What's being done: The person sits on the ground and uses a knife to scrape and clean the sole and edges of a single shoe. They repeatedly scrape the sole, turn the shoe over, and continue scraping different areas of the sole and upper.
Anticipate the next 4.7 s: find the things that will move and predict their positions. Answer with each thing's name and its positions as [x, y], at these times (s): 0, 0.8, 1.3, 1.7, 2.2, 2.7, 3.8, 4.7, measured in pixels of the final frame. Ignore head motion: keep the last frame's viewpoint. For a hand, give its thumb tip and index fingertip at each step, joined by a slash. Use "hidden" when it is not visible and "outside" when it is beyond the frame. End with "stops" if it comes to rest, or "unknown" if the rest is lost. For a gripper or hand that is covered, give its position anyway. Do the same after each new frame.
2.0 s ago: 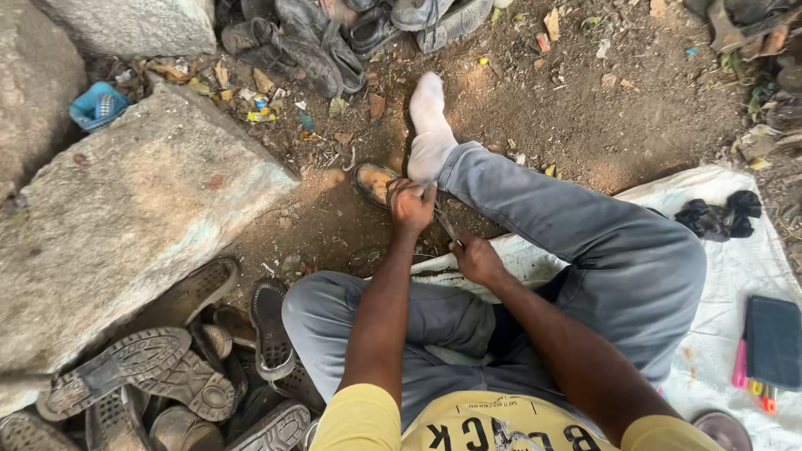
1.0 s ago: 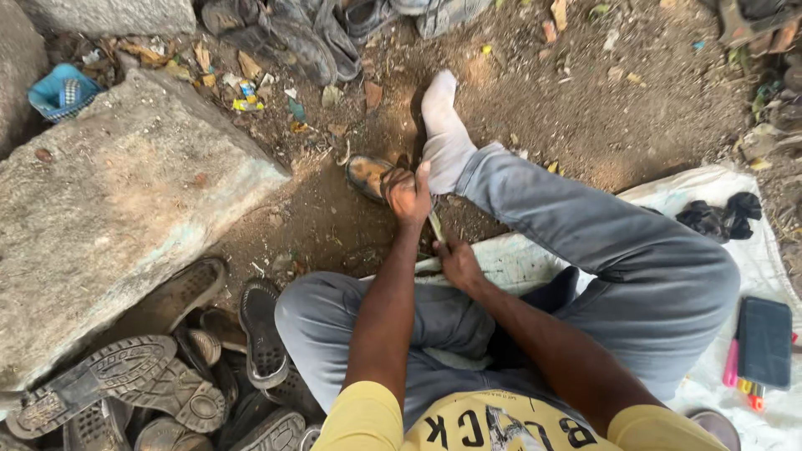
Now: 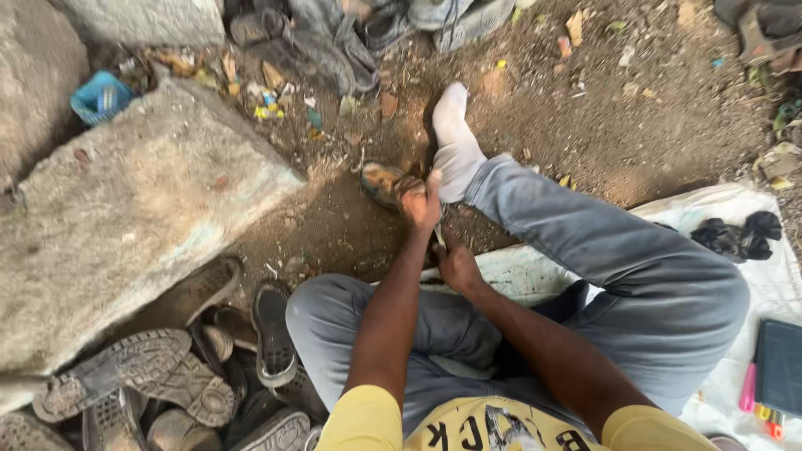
knife: [440, 236] [446, 220] [439, 238] [429, 241] [427, 243] [434, 231] [430, 254] [422, 264]
worn brown shoe upper: [387, 184] [382, 233] [380, 236] [381, 233] [384, 232] [402, 211] [411, 217] [409, 216]
left hand: [442, 178]/[428, 196] [434, 207]/[410, 195] [430, 204]/[410, 196] [420, 203]/[407, 196] [417, 201]/[402, 194] [419, 197]/[392, 194] [412, 192]/[397, 191] [406, 185]/[396, 183]
right hand: [438, 249]/[443, 229] [456, 236]/[455, 228] [443, 251]/[448, 237] [431, 259]/[433, 239] [424, 254]/[427, 232] [435, 242]/[435, 219] [434, 273]/[437, 249] [425, 281]/[429, 263]

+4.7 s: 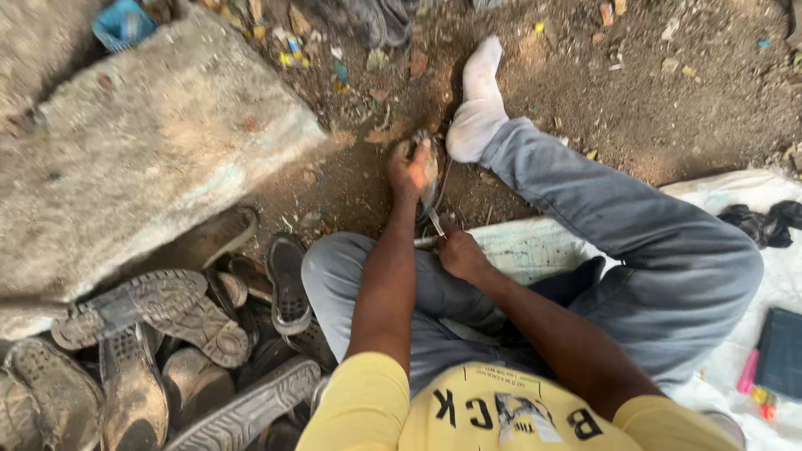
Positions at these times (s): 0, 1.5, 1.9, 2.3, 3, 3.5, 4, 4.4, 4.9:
knife: [436, 223] [452, 200] [447, 213] [429, 220] [450, 218] [402, 210] [454, 231] [444, 197] [446, 188]
worn brown shoe upper: [425, 175] [412, 146] [410, 148] [413, 149] [366, 189] [350, 209] [398, 180] [409, 166] [409, 136]
left hand: [425, 142]/[414, 141] [419, 122]/[390, 125] [414, 121]/[392, 122] [412, 123]/[391, 123] [342, 166]/[338, 169] [316, 192]/[316, 187] [390, 154]/[387, 157] [410, 142]/[401, 141] [437, 145]/[387, 128]
right hand: [438, 240]/[443, 223] [455, 212]/[458, 192] [451, 225]/[455, 207] [437, 245]/[437, 229] [453, 236]/[458, 214] [425, 245]/[416, 206] [463, 247]/[461, 225] [451, 212]/[452, 199] [445, 201]/[442, 174]

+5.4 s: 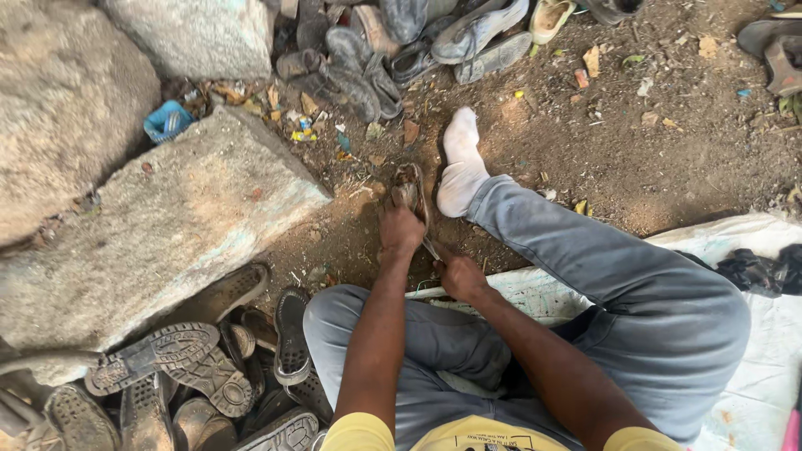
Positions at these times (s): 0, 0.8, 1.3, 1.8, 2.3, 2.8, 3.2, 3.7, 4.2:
knife: [432, 251] [433, 242] [433, 237] [433, 248] [439, 258] [430, 248] [402, 269] [451, 255] [429, 273]
worn brown shoe upper: [406, 197] [671, 11] hidden hidden hidden hidden hidden hidden hidden
orange-brown shoe sole: [412, 178] [412, 178] [400, 212] [366, 219] [330, 213] [254, 330] outside outside outside
dusty black lace-up shoe: [312, 76] [312, 76] [312, 76] [312, 76] [312, 76] [312, 76] [312, 76] [302, 82] [293, 88]
left hand: [417, 217]/[392, 190] [703, 65]/outside [390, 236]/[381, 239] [362, 233]/[346, 223] [324, 233]/[313, 220] [246, 355]/[244, 351] outside [150, 432]/outside [330, 97]/[302, 102]
right hand: [438, 265]/[437, 245] [433, 269]/[434, 269] [437, 259]/[443, 243] [438, 272]/[441, 247] [443, 281]/[447, 256] [430, 271]/[446, 268] [408, 294]/[410, 271] [453, 277]/[467, 261] [436, 291]/[436, 268]

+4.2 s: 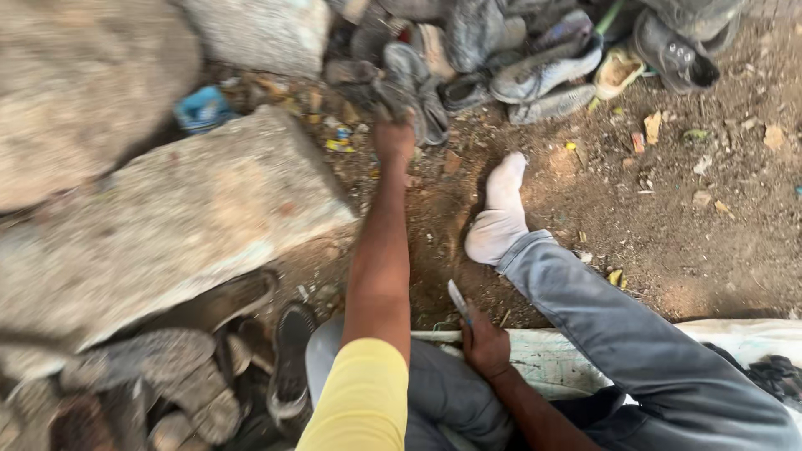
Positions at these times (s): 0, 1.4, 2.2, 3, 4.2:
knife: [460, 302] [524, 286] [483, 279] [486, 272] [473, 296]
dusty black lace-up shoe: [373, 91] [459, 247] [464, 247] [464, 251] [473, 253]
left hand: [411, 110]/[381, 107] [437, 264]/[425, 238] [457, 279]/[448, 249] [472, 278]/[466, 272] [477, 271]/[462, 268]
right hand: [462, 322]/[469, 300] [507, 308]/[523, 287] [480, 305]/[492, 288] [492, 289]/[496, 290] [472, 312]/[465, 309]

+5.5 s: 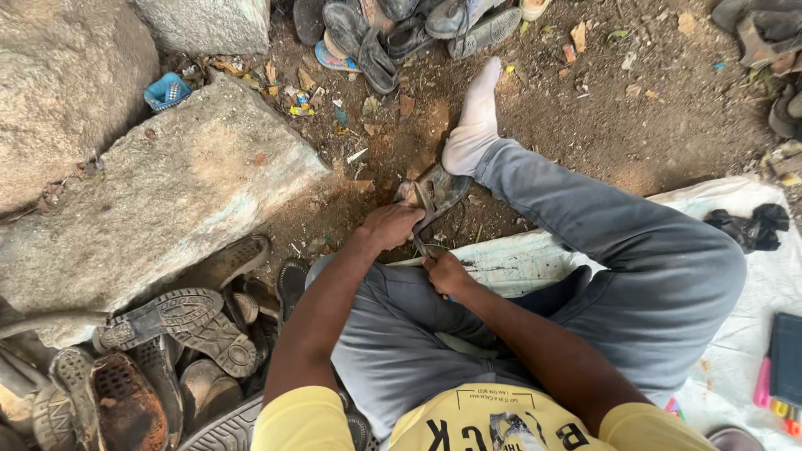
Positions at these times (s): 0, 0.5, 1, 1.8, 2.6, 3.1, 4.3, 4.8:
knife: [422, 248] [442, 226] [438, 210] [444, 208] [448, 213] [442, 218] hidden [458, 193]
dusty black lace-up shoe: [431, 197] [400, 172] [414, 154] [420, 159] [426, 152] [427, 157] [424, 186] [412, 179]
left hand: [404, 230]/[413, 220] [431, 207]/[423, 198] [436, 191]/[426, 187] [445, 187]/[428, 194] [448, 174]/[432, 185] [441, 166]/[438, 178] [444, 205]/[438, 200] [446, 179]/[439, 176]
right hand: [423, 258]/[422, 257] [447, 232]/[449, 235] [443, 224]/[445, 213] [444, 220]/[446, 215] [448, 232]/[454, 225] [440, 231]/[444, 221] [468, 220]/[474, 221] [454, 204]/[459, 193]

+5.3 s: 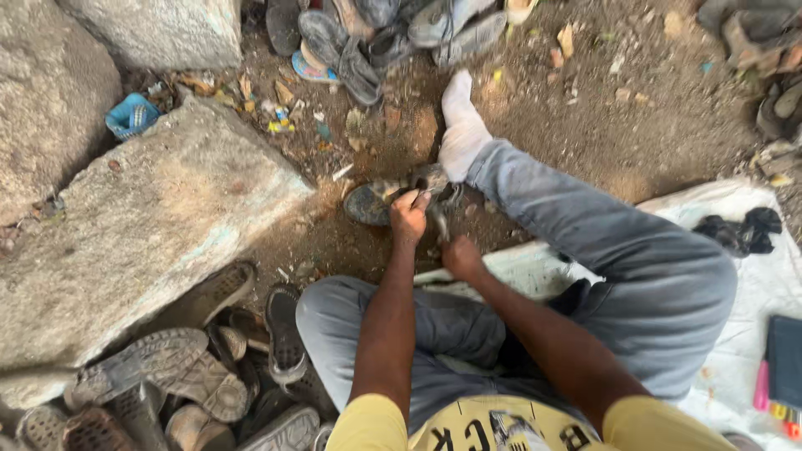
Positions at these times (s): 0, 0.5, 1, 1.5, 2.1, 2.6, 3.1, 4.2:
knife: [442, 225] [427, 226] [422, 217] [423, 242] [443, 253] [447, 242] [461, 234] [443, 260]
dusty black lace-up shoe: [399, 198] [396, 194] [395, 194] [395, 191] [422, 215] [426, 206] stops
left hand: [426, 192]/[424, 197] [407, 187]/[404, 203] [403, 188]/[406, 191] [397, 198]/[382, 178] [415, 237]/[411, 234] [424, 230]/[420, 229] [426, 228]/[424, 226] [429, 224]/[425, 218]
right hand: [440, 237]/[446, 230] [428, 244]/[432, 239] [421, 235]/[427, 229] [426, 264]/[433, 254] [440, 263]/[448, 261] [447, 254]/[452, 244] [466, 257]/[469, 253] [440, 270]/[445, 252]

